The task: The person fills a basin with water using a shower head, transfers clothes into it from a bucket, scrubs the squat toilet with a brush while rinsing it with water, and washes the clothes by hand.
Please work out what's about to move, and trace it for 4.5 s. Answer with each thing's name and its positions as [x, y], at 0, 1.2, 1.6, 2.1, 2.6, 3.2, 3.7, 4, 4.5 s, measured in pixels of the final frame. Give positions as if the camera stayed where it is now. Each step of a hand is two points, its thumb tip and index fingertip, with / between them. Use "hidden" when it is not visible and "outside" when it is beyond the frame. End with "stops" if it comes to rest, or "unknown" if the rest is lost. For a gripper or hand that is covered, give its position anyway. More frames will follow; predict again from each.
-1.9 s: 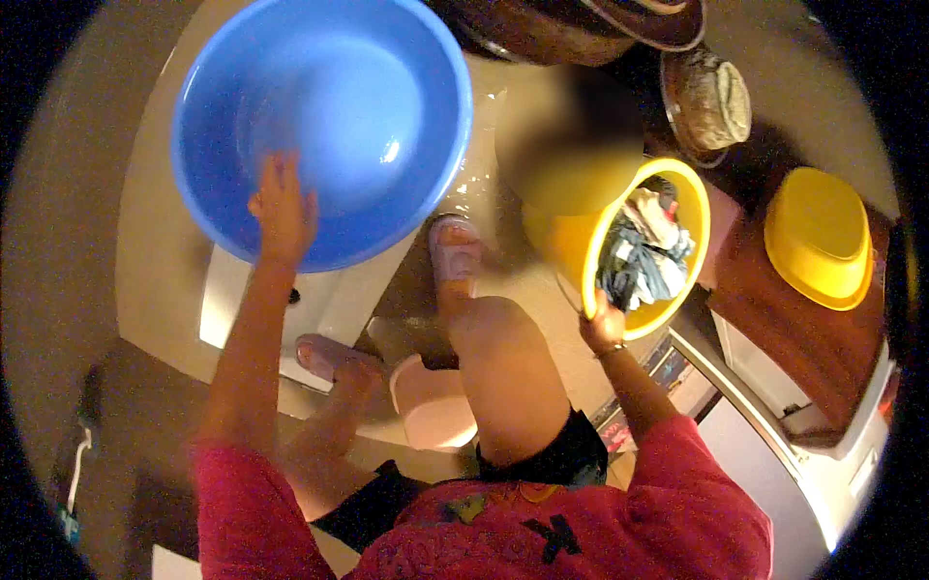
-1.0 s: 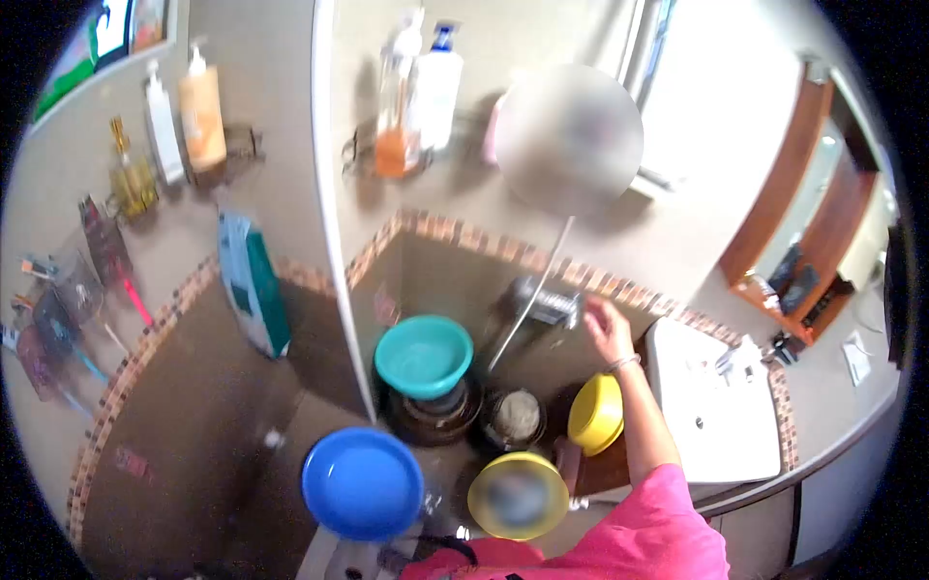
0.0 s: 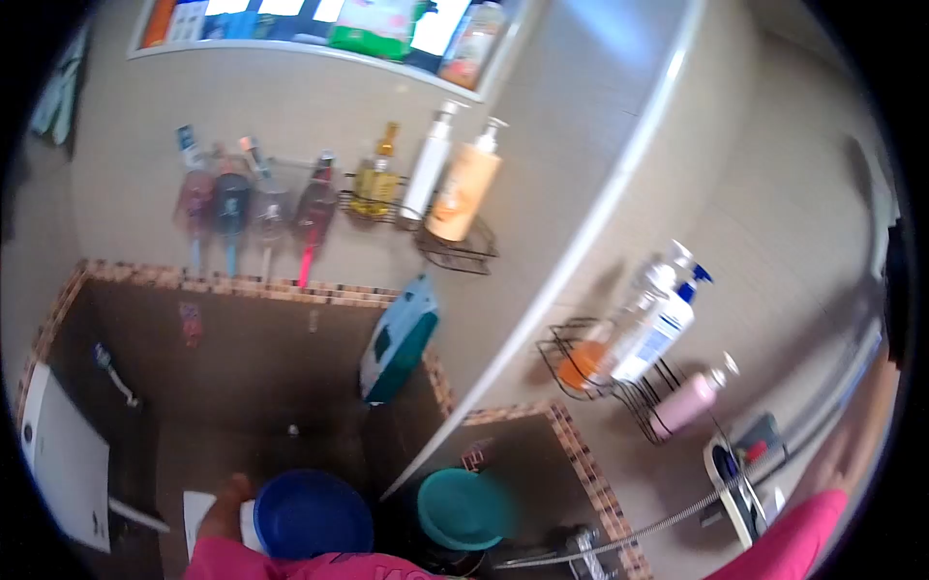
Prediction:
chrome shower head with hose: hidden hidden [575, 500] [255, 474] [268, 522] [254, 528] [268, 538] [276, 544] [297, 536]
left hand: [253, 494]/[249, 491] [223, 475]/[224, 482] [302, 443]/[328, 418] [257, 470]/[274, 488] [263, 521]/[283, 536] [250, 529]/[269, 538] [260, 534]/[280, 552] [274, 543]/[284, 547] [281, 527]/[298, 534]
right hand: [876, 293]/[889, 281] [742, 386]/[756, 369] [483, 496]/[511, 472] outside [578, 576]/outside outside [277, 541]/[270, 544] [297, 543]/[287, 539] [314, 534]/[302, 527]

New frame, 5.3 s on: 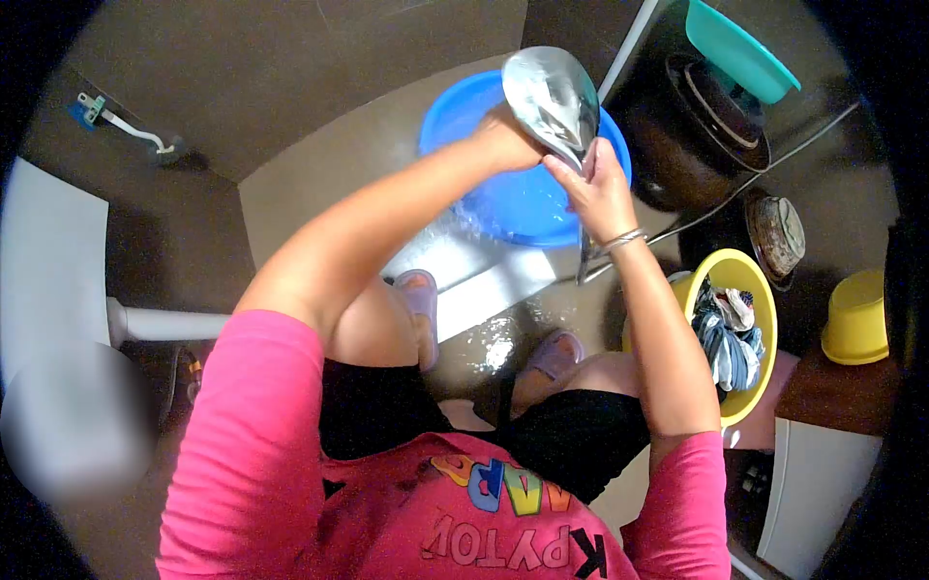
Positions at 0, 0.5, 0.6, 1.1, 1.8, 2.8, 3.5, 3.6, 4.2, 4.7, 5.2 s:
blue plastic basin: [523, 162] [523, 162] [523, 162] [523, 162] [523, 162] [523, 162] [523, 162] [523, 162] [523, 162] [529, 168] [543, 135]
chrome shower head with hose: [550, 99] [563, 127] [546, 128] [570, 152] [497, 122] [572, 223] [570, 215] [556, 224] [606, 214] [728, 142] [774, 156]
left hand: [553, 135]/[559, 118] [560, 131]/[576, 144] [564, 155]/[576, 169] [559, 163]/[581, 181] [455, 144]/[493, 146] [487, 239]/[492, 254] [477, 257]/[488, 268] [493, 255]/[508, 261] [543, 273]/[539, 260] [552, 256]/[550, 247] [557, 153]/[550, 146]
right hand: [545, 162]/[581, 171] [582, 152]/[566, 175] [600, 147]/[564, 160] [577, 128]/[533, 128] [553, 223]/[563, 188] [604, 296]/[616, 288] [593, 283]/[603, 279] [593, 292]/[600, 287] [642, 290]/[649, 283] [680, 187]/[688, 204] [720, 180]/[722, 190]

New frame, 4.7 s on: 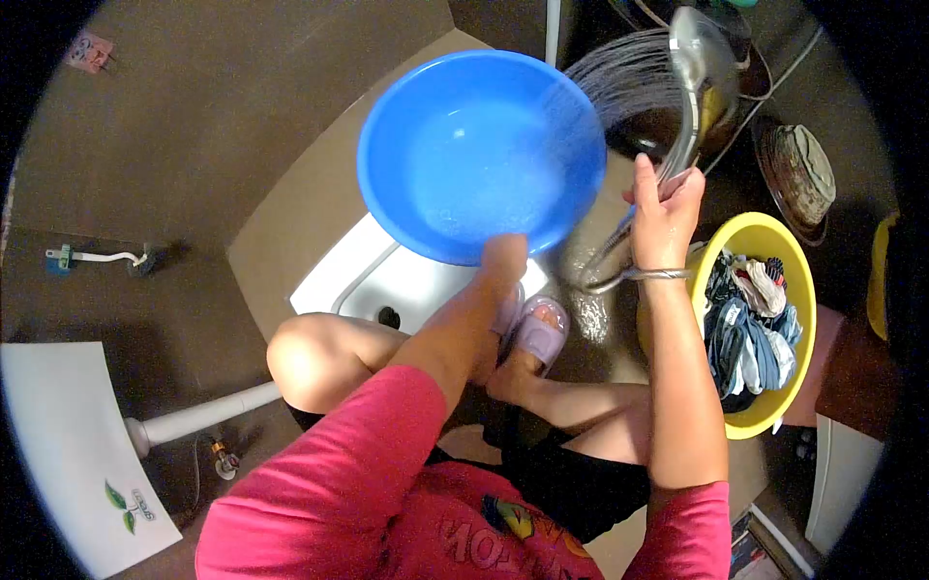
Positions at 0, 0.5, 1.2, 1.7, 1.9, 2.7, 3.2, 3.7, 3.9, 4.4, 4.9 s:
blue plastic basin: [482, 157] [469, 123] [333, 144] [332, 167] [359, 159] [499, 176] stops
chrome shower head with hose: [701, 65] [782, 76] [469, 82] [533, 91] [588, 78] [539, 181] [438, 166] [443, 179] stops
bunch of blue and patterned clothes: [752, 331] [752, 331] [752, 331] [752, 331] [752, 331] [752, 331] [752, 331] [752, 331] [752, 331] [749, 308] [850, 325]
left hand: [522, 260]/[520, 248] [453, 164]/[448, 154] [241, 177]/[253, 169] [285, 150]/[284, 151] [400, 200]/[399, 185] [461, 294]/[474, 273] [466, 288]/[472, 278] [393, 291]/[400, 248] [349, 297]/[356, 255] [530, 283]/[537, 236] [398, 205]/[385, 192]
right hand: [640, 157]/[660, 178] [695, 138]/[706, 149] [527, 216]/[558, 205] [579, 198]/[608, 182] [613, 190]/[640, 179] [556, 231]/[556, 193] [460, 216]/[462, 181] [694, 261]/[712, 218] [740, 356]/[800, 288] [703, 350]/[735, 297] [855, 333]/[881, 295]

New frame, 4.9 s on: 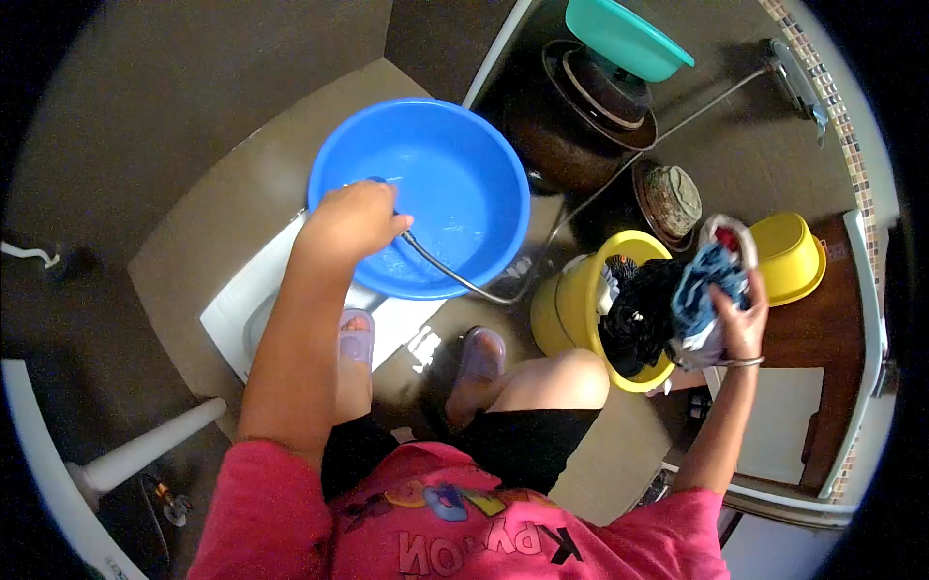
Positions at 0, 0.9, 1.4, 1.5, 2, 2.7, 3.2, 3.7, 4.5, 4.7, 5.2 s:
bunch of blue and patterned clothes: [711, 290] [394, 156] stops
dark striped garment: hidden [634, 275] [618, 281] [620, 284] [626, 114] [448, 151] stops
bunch of black and cream clothes: [639, 316] [639, 316] [639, 316] [639, 316] [639, 316] [637, 323] [732, 309] [441, 154] [390, 217] stops
bunch of red and light blue clothes: hidden hidden hidden hidden hidden [636, 343] [636, 343] [636, 343] [602, 287] [617, 321] [717, 211]
left hand: [407, 219]/[386, 207] [409, 226]/[397, 200] [416, 230]/[398, 210] [416, 228]/[399, 208] [441, 229]/[428, 210] [403, 237]/[388, 215] [416, 248]/[402, 226] [410, 241]/[397, 218] [421, 240]/[408, 219] [419, 240]/[406, 217] [436, 247]/[422, 224]
right hand: [715, 292]/[733, 271] [637, 237]/[643, 227] [597, 290]/[622, 285] [616, 288]/[621, 287] [675, 122]/[651, 117] [594, 355]/[601, 313] [760, 318]/[765, 291] [535, 178]/[562, 129] [575, 288]/[582, 272] [607, 309]/[622, 287] [773, 209]/[760, 191]

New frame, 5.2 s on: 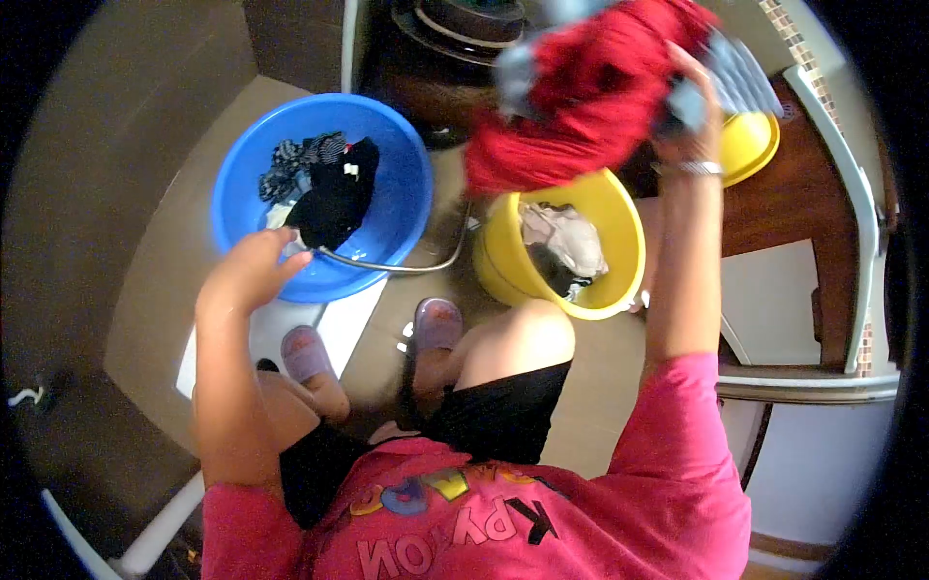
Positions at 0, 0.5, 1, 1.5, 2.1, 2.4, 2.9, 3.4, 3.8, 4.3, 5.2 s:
bunch of red and light blue clothes: [602, 90] [345, 212] stops
long black garment with beige bra: [563, 246] [563, 246] [555, 243] [640, 144] [416, 198] [417, 197] [309, 130] [302, 165] stops
bunch of brown and black clothes: hidden hidden hidden hidden [563, 263] [563, 263] [563, 263] [563, 263] [559, 243] [616, 248] [415, 81]
left hand: [302, 255]/[288, 237] [296, 260]/[283, 238] [287, 257]/[272, 238] [294, 260]/[280, 241] [262, 267]/[248, 251] [261, 270]/[248, 252] [256, 266]/[244, 249] [280, 261]/[268, 239] [296, 253]/[282, 237] [284, 274]/[270, 256] [257, 272]/[244, 256]
right hand: [674, 61]/[651, 48] [557, 196]/[563, 171] [563, 258]/[584, 233] [700, 134]/[666, 98] [464, 214]/[479, 140] [516, 200]/[508, 166] [363, 119]/[359, 81] [552, 270]/[533, 207] [531, 235]/[531, 217] [674, 239]/[679, 221] outside

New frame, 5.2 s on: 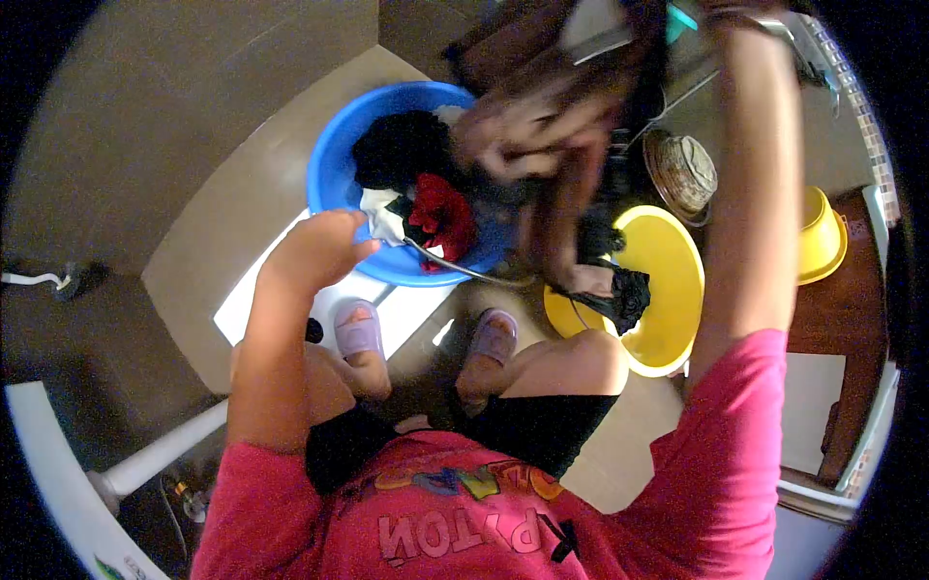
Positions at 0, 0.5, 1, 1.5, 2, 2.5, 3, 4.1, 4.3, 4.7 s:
chrome shower head with hose: hidden hidden hidden hidden hidden hidden hidden [448, 279] [405, 250] [373, 223]
bunch of brown and black clothes: [559, 116] [442, 181] [442, 181] [449, 172] [444, 170] [446, 220] stops
bunch of teal, black and white clothes: [621, 294] [621, 294] [616, 302] [636, 294] [666, 194] [431, 147] stops
white crumpled cloth: hidden hidden hidden [647, 290] [647, 290] [647, 290] [603, 302] [525, 124] [511, 122] [511, 122]
left hand: [375, 244]/[360, 225] [392, 267]/[387, 221] [502, 278]/[545, 235] [499, 264]/[510, 249] [414, 112]/[410, 121] [414, 194]/[400, 186] [469, 283]/[471, 246] [443, 343]/[404, 306] [419, 342]/[386, 316] [399, 334]/[375, 315]
right hand: outside [658, 234]/[657, 222] [609, 297]/[587, 271] [656, 294]/[660, 268] [785, 205]/[794, 186] [672, 232]/[667, 206] [583, 315]/[589, 302] [501, 235]/[498, 223] [439, 268]/[445, 259] [399, 233]/[425, 231]

